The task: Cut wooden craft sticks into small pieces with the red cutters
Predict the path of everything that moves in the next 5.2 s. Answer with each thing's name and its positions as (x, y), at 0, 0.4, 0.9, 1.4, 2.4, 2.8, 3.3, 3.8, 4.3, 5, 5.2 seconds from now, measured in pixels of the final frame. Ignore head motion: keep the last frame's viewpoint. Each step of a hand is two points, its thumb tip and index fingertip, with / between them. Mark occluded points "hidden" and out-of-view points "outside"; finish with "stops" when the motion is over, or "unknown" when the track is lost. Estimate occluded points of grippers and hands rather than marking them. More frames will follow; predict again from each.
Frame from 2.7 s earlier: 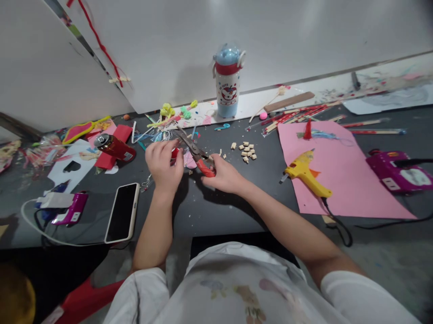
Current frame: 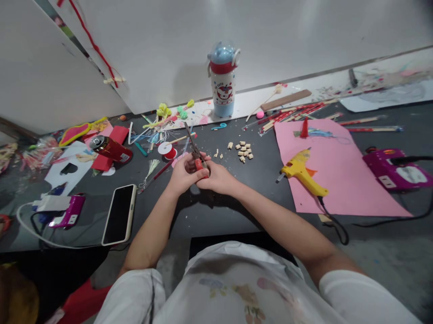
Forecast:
red-handled cutters: (196, 155) (194, 156) (195, 155) (210, 146) (216, 141) (220, 141) (225, 142) (246, 136) (264, 129) (255, 132) (248, 133)
left hand: (209, 172)/(205, 156) (209, 164)/(202, 157) (211, 166)/(203, 156) (190, 144)/(188, 138) (193, 112)/(192, 112) (190, 108)/(186, 107) (197, 148)/(197, 146) (212, 130)/(214, 128) (215, 128)/(214, 129) (209, 155)/(204, 155) (187, 136)/(186, 138)
right hand: (196, 183)/(198, 171) (197, 173)/(199, 175) (196, 175)/(197, 172) (202, 162)/(207, 164) (207, 155)/(210, 158) (209, 153)/(212, 156) (212, 151)/(216, 155) (228, 141)/(230, 148) (246, 131)/(246, 138) (240, 134)/(241, 141) (233, 137)/(236, 145)

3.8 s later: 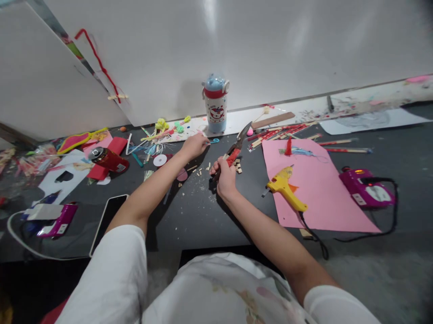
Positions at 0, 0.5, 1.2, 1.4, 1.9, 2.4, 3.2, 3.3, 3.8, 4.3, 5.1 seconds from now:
red-handled cutters: (234, 154) (250, 148) (242, 150) (236, 151) (226, 153) (224, 154) (223, 153) (223, 154) (217, 156) (208, 161) (201, 156)
thin wooden craft stick: hidden hidden hidden hidden hidden hidden hidden hidden (154, 135) (177, 156) (193, 159)
left hand: (206, 144)/(209, 143) (209, 143)/(209, 144) (202, 169)/(198, 168) (183, 150)/(182, 152) (162, 139)/(159, 137) (160, 139)/(157, 137) (162, 138)/(160, 137) (161, 137)/(159, 136) (150, 141)/(152, 137) (173, 161)/(173, 162) (192, 165)/(194, 166)
right hand: (218, 158)/(220, 164) (234, 150)/(235, 155) (229, 151)/(230, 157) (223, 154)/(225, 161) (213, 159)/(216, 165) (211, 161)/(213, 166) (210, 162)/(212, 168) (210, 162)/(212, 168) (206, 165)/(209, 170) (199, 172)/(204, 175) (202, 168)/(204, 171)

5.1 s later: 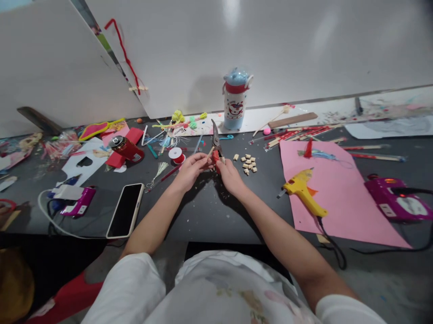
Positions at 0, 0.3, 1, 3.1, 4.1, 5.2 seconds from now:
red-handled cutters: (216, 150) (215, 154) hidden (207, 163) (206, 161) (205, 166)
thin wooden craft stick: (210, 153) (208, 152) (187, 142) (203, 151) (202, 149) (188, 146)
left hand: (209, 159)/(209, 160) (208, 158)/(208, 159) (190, 146)/(189, 147) (207, 159)/(210, 160) (216, 171)/(212, 159) (187, 151)/(188, 145)

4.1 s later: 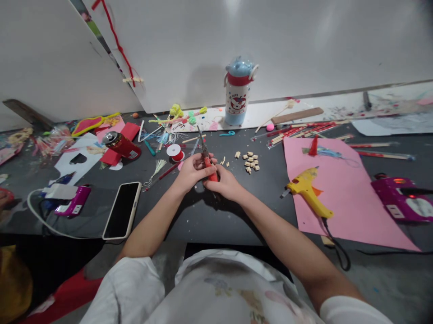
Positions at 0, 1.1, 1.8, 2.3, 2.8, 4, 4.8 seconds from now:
thin wooden craft stick: (202, 147) (187, 143) (188, 147) (188, 146) (193, 139) (201, 143) (186, 145)
left hand: (217, 170)/(213, 157) (186, 149)/(187, 142) (184, 150)/(187, 148) (184, 150)/(186, 150) (190, 145)/(186, 139) (219, 170)/(218, 163) (183, 149)/(184, 146)
right hand: (203, 183)/(207, 174) (203, 186)/(209, 174) (201, 191)/(209, 178) (200, 189)/(211, 181) (204, 176)/(213, 176) (205, 177)/(206, 168) (200, 189)/(208, 176)

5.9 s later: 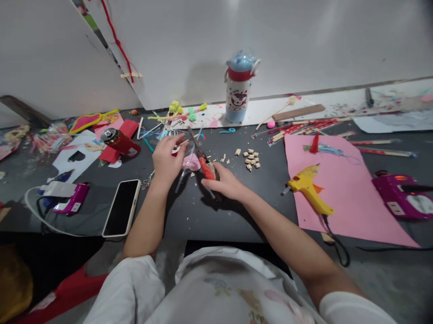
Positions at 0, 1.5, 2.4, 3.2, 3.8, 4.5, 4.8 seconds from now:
red-handled cutters: (203, 160) (208, 157) (200, 162) (203, 161) (207, 156) (206, 155) (211, 153)
thin wooden craft stick: (186, 141) (201, 144) (187, 143) (188, 141) (200, 143) (200, 142) (205, 140)
left hand: (187, 144)/(185, 137) (209, 162)/(211, 151) (184, 146)/(187, 146) (183, 140)/(186, 137) (214, 169)/(215, 155) (214, 167)/(214, 155) (199, 153)/(204, 144)
right hand: (201, 181)/(211, 175) (203, 176)/(209, 168) (200, 189)/(208, 175) (201, 182)/(210, 173) (202, 178)/(207, 165) (203, 177)/(207, 165) (206, 172)/(211, 166)

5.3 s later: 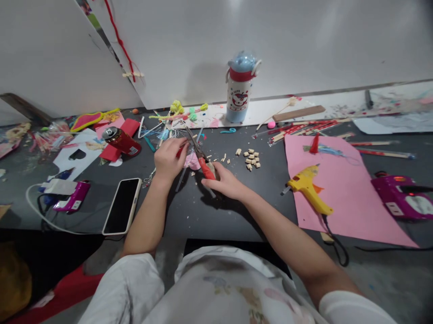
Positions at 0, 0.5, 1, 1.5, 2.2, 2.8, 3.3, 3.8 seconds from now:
left hand: (188, 148)/(187, 139) (186, 146)/(189, 145) (187, 146)/(189, 145) (203, 149)/(205, 147) (214, 167)/(217, 154) (215, 167)/(217, 155) stops

